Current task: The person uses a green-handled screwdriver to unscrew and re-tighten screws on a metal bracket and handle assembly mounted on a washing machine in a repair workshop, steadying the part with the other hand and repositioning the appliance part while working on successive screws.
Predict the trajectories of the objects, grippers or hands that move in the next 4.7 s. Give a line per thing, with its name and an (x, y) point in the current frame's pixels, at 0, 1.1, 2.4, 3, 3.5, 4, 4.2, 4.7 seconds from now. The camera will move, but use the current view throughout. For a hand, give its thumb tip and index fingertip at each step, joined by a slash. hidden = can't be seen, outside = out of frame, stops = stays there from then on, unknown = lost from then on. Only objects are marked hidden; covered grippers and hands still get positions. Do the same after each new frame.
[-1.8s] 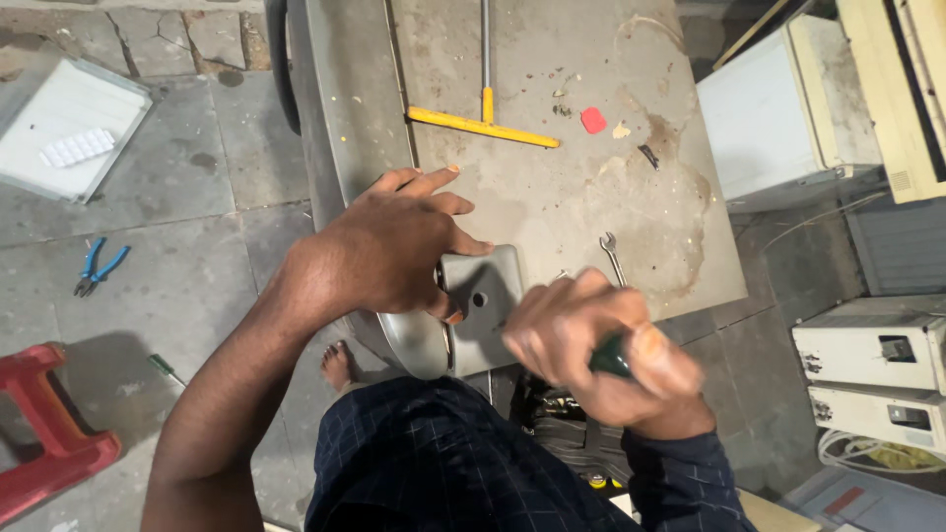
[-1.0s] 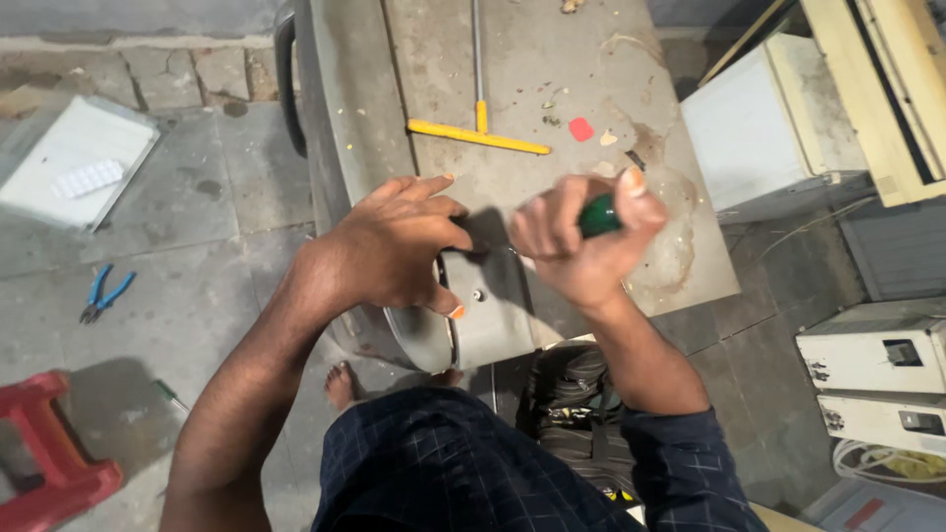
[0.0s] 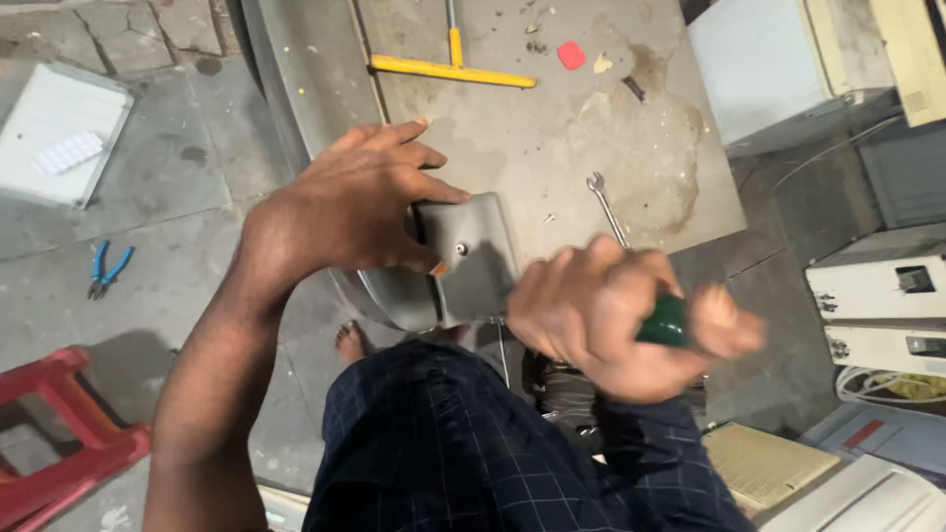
green-handled screwdriver: (628, 316) (635, 192) (667, 248) (637, 166) (552, 261) (548, 203) (603, 203) (545, 230)
right hand: (530, 318)/(541, 332) (728, 152)/(617, 218) (765, 190)/(642, 282) (687, 125)/(608, 209) (646, 248)/(568, 293) (650, 162)/(570, 240) (681, 167)/(592, 241) (626, 203)/(545, 262)

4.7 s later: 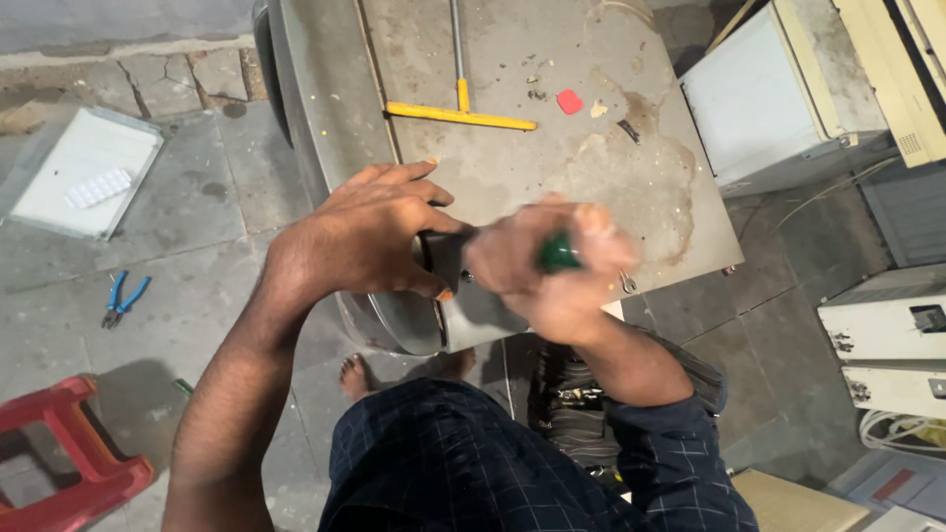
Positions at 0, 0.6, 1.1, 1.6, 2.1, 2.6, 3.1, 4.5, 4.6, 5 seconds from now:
green-handled screwdriver: (544, 257) (585, 228) (671, 289) (640, 280) (650, 235) (640, 223) (632, 223) (628, 203) (628, 202) (609, 189)
small metal screw: hidden hidden (550, 248) (532, 255) (510, 263) (509, 259) (504, 262) (506, 250) (506, 251) (496, 262)
left hand: (437, 304)/(467, 237) (440, 302)/(469, 232) (534, 276)/(525, 241) (544, 266)/(536, 253) (499, 284)/(509, 259) (505, 270)/(511, 250) (508, 271)/(511, 251) (498, 261)/(513, 236) (494, 262)/(512, 236) (485, 269)/(491, 227)
right hand: (616, 232)/(545, 289) (656, 172)/(596, 256) (771, 250)/(706, 300) (719, 228)/(669, 281) (784, 201)/(699, 245) (776, 179)/(685, 229) (764, 174)/(669, 228) (760, 143)/(674, 200) (759, 138)/(672, 198) (734, 113)/(637, 191)

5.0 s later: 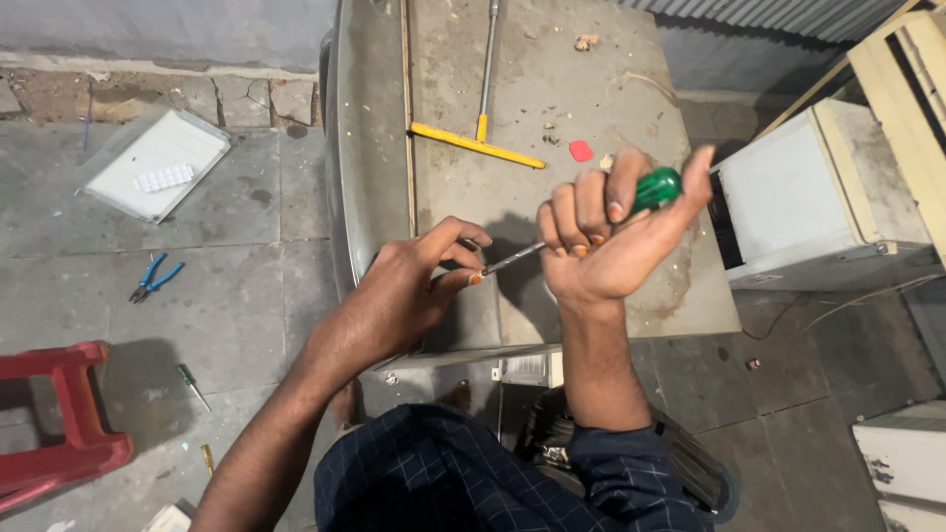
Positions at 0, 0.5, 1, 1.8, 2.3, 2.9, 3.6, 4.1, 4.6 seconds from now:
green-handled screwdriver: (594, 222) (561, 229) (561, 241) (550, 254) (547, 253) (552, 259) (552, 258) (549, 266) (526, 279)
small metal screw: (480, 275) (456, 282) (453, 285) (454, 285) (454, 285) (454, 285) (453, 286) (449, 280) hidden
left hand: (470, 280)/(481, 241) (445, 280)/(450, 257) (442, 277)/(454, 258) (442, 276)/(452, 260) (441, 277)/(452, 259) (443, 277)/(454, 260) (440, 276)/(452, 262) (441, 277)/(452, 261) (442, 301)/(460, 284)
right hand: (715, 166)/(620, 227) (668, 173)/(580, 240) (667, 190)/(575, 255) (659, 209)/(565, 263) (648, 207)/(560, 268) (655, 215)/(565, 272) (649, 213)/(563, 268) (641, 234)/(550, 288) (593, 263)/(517, 310)

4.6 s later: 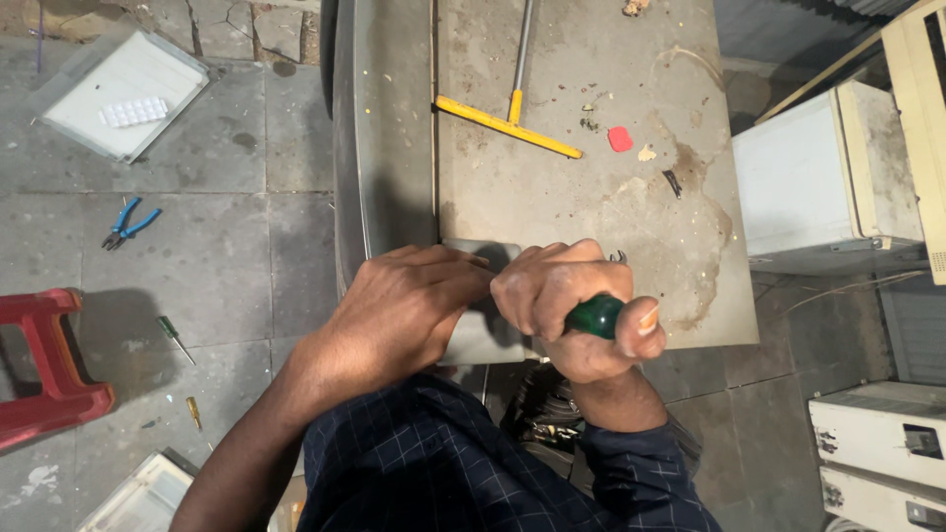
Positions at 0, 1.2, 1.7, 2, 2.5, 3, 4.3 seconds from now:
green-handled screwdriver: (573, 309) (578, 303) (581, 289) (580, 284) (579, 278) stops
right hand: (663, 310)/(553, 335) (678, 293)/(566, 329) (688, 263)/(573, 313) (684, 259)/(570, 307) (683, 244)/(571, 300) (690, 244)/(573, 298) (692, 239)/(574, 296)

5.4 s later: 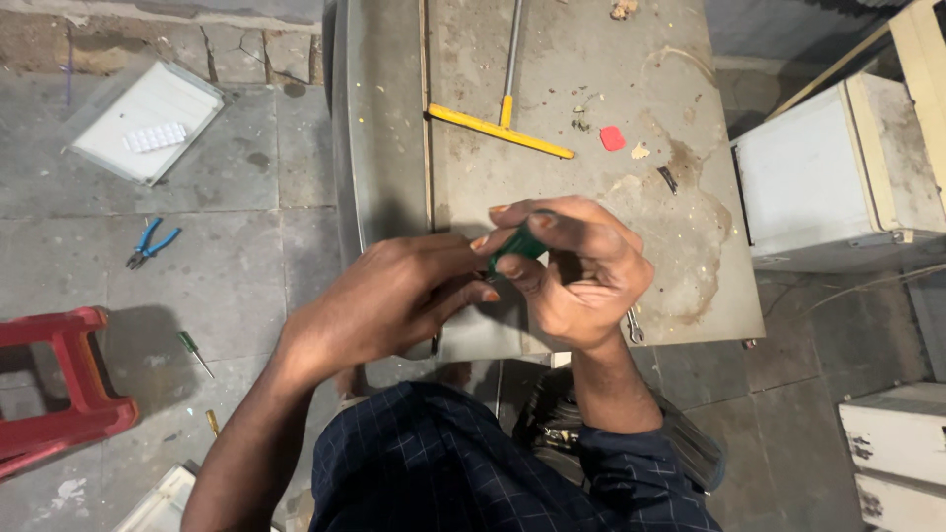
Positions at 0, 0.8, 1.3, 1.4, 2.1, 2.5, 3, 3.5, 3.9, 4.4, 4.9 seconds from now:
green-handled screwdriver: (511, 253) (532, 248) (509, 265) (518, 250) (522, 256) (521, 251) (516, 250) (528, 248) (530, 254) stops
left hand: (490, 301)/(503, 262) (497, 281)/(518, 272) (484, 286)/(504, 275) (484, 283)/(503, 268) (486, 278)/(496, 270) (488, 271)/(506, 267) (492, 279)/(494, 274) (488, 283)/(501, 274) stops
right hand: (508, 259)/(538, 228) (534, 241)/(577, 216) (519, 260)/(525, 241) (506, 255)/(525, 232) (492, 245)/(533, 209) (536, 233)/(546, 186) (533, 246)/(537, 191) (505, 247)/(554, 208) (521, 245)/(571, 209) (521, 244)/(568, 208) (525, 275)/(556, 226)

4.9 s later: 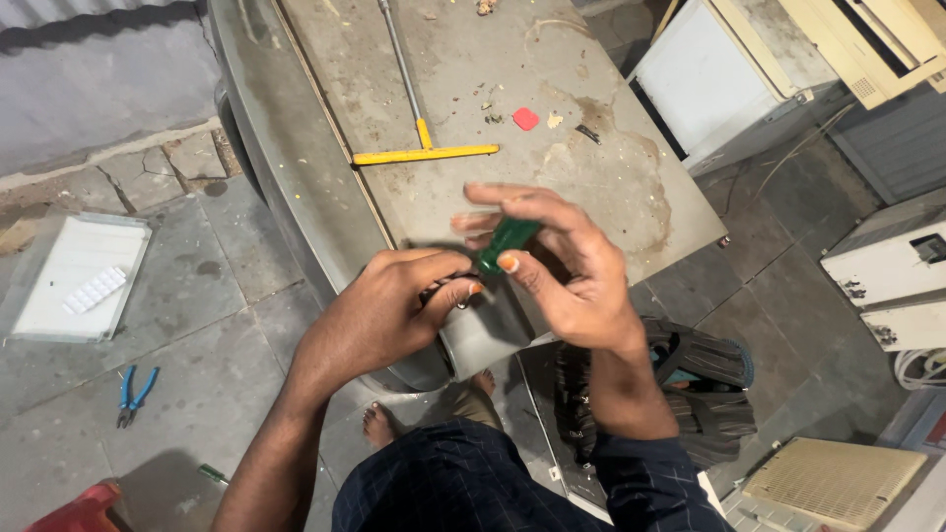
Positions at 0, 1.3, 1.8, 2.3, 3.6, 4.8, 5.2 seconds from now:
green-handled screwdriver: (495, 254) (515, 294) (552, 353) (504, 319) (464, 215) (482, 217) (512, 257)
left hand: (474, 295)/(477, 280) (448, 259)/(474, 243) (466, 313)/(509, 296) (440, 243)/(468, 226) (426, 248)/(451, 225) (432, 261)/(440, 242) (471, 299)/(486, 264)
right hand: (503, 271)/(511, 218) (531, 298)/(543, 267) (556, 371)/(610, 365) (499, 316)/(512, 301) (456, 212)/(461, 174) (538, 186)/(479, 185) (551, 246)/(545, 199)

